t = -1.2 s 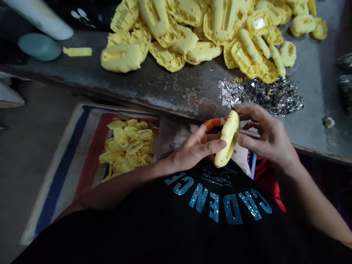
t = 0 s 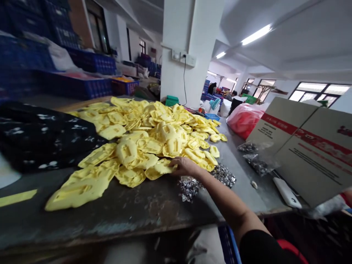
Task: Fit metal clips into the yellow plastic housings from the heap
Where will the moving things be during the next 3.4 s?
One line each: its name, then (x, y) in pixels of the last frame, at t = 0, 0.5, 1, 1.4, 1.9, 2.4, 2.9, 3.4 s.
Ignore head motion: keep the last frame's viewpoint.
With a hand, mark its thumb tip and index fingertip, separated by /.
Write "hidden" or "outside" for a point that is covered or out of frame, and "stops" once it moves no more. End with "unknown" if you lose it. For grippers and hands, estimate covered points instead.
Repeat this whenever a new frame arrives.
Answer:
yellow plastic housing: (163, 167) (184, 231) (208, 212) (210, 206) (215, 210) (216, 209) (205, 226) (204, 232)
small metal clip: hidden hidden hidden hidden (237, 193) (237, 193) (216, 212) (214, 214)
right hand: (167, 174)/(168, 167) (190, 236)/(187, 232) (241, 197)/(240, 198) (230, 192)/(231, 192) (240, 191)/(240, 193) (239, 195)/(237, 193) (218, 219)/(217, 218) (219, 220)/(213, 218)

